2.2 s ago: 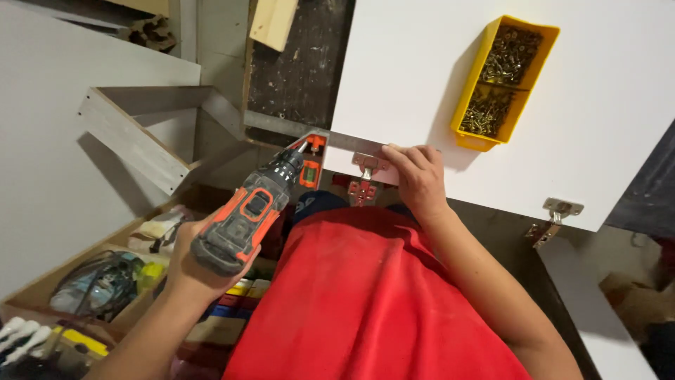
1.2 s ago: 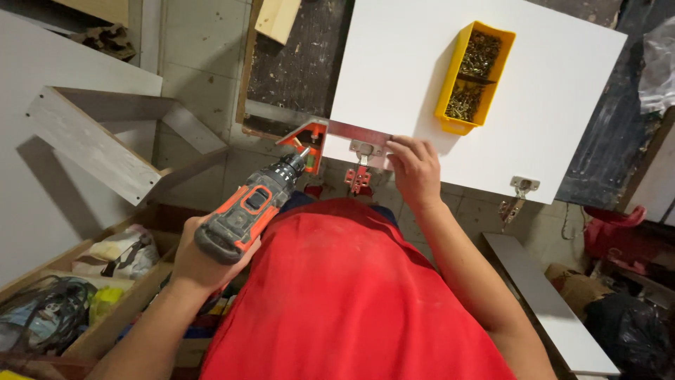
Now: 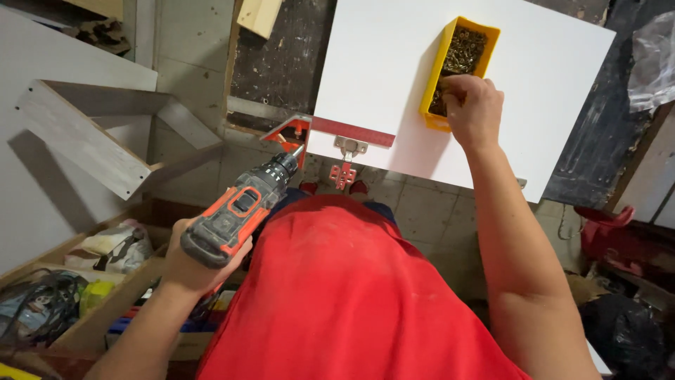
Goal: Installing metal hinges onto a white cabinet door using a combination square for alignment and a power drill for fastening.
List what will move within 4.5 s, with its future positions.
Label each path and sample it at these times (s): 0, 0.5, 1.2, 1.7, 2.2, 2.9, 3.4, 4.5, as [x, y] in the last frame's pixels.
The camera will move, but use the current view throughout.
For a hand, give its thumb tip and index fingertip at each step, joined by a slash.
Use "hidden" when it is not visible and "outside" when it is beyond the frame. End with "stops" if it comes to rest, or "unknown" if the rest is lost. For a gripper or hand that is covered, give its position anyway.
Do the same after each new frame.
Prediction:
orange and black cordless drill: [238, 211] [269, 234] [310, 247] [340, 230] [348, 223] [347, 214] [348, 205] [359, 201]
small metal screw: hidden hidden [393, 172] [368, 156] [365, 150] [365, 147] hidden hidden
left hand: [250, 236]/[248, 211] [264, 202]/[272, 233] [326, 264]/[319, 249] [319, 238]/[321, 216] [316, 220]/[325, 192] [326, 210]/[322, 201] [334, 200]/[323, 198] [346, 206]/[334, 198]
right hand: [446, 98]/[447, 87] [413, 134]/[409, 128] [393, 171]/[392, 169] [369, 154]/[383, 161] [367, 148]/[381, 157] [369, 146]/[380, 156] [369, 151]/[376, 148] [372, 146]/[369, 125]

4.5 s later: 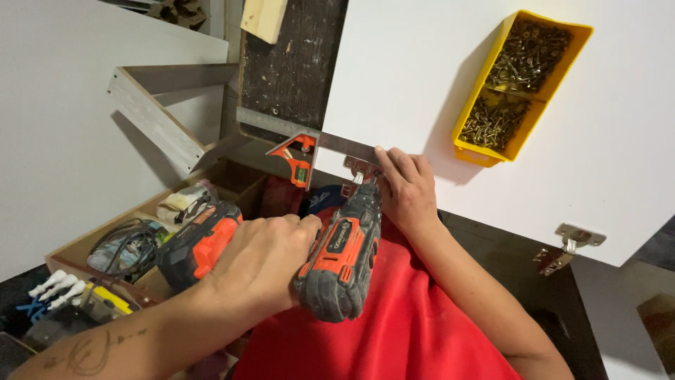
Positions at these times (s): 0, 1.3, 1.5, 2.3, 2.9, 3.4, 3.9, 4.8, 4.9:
orange and black cordless drill: [332, 253] [331, 252] [328, 247] [327, 241] [211, 212] [225, 68] [299, 21] [280, 48] [280, 48]
orange combination square with steel ruler: [304, 148] [304, 148] [304, 148] [304, 148] [304, 148] [309, 142] [304, 144] [269, 164] [265, 165]
left hand: [313, 260]/[305, 246] [314, 264]/[303, 256] [315, 263]/[304, 253] [319, 262]/[308, 254] [248, 235]/[229, 223] [225, 80]/[218, 89] [323, 0]/outside outside outside
right hand: [383, 170]/[378, 149] [382, 173]/[379, 149] [380, 174]/[379, 148] [380, 170]/[378, 148] [378, 171]/[378, 151] [391, 159]/[396, 151] [380, 158]/[388, 158] [328, 159]/[333, 162] [329, 169]/[334, 172]

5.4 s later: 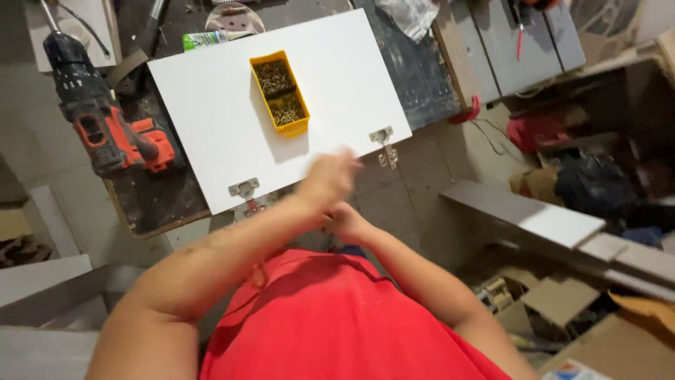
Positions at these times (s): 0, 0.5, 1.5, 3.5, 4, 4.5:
orange combination square with steel ruler: [258, 272] [391, 173] [482, 73] [486, 50] stops
yellow tray of screws: [280, 93] [280, 93] [408, 78] [422, 67] stops
clear plastic bag: [408, 15] [408, 15] [408, 15] outside hidden hidden
left hand: [353, 180]/[356, 170] [278, 153]/[262, 159] [389, 103]/[384, 106] unknown
right hand: [314, 221]/[317, 228] [447, 198]/[443, 200] [500, 123]/[499, 127] outside outside outside

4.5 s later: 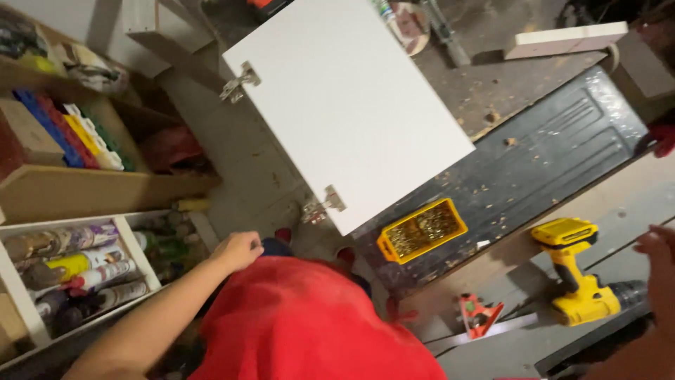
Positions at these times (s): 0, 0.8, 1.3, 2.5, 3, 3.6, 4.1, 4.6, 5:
orange and black cordless drill: [266, 5] [266, 5] [266, 5] [417, 44] [568, 189] [537, 193] hidden hidden hidden
left hand: [261, 249]/[259, 249] [189, 221]/[190, 217] [198, 134]/[194, 121] [417, 75]/[433, 30] [560, 206]/[569, 191] [477, 205]/[489, 172] [190, 166]/[194, 160] [161, 159]/[164, 160] [146, 146]/[148, 147]
right hand: [632, 242]/[636, 230] [349, 140]/[388, 135] [339, 199]/[338, 200] [298, 287]/[303, 288] unknown

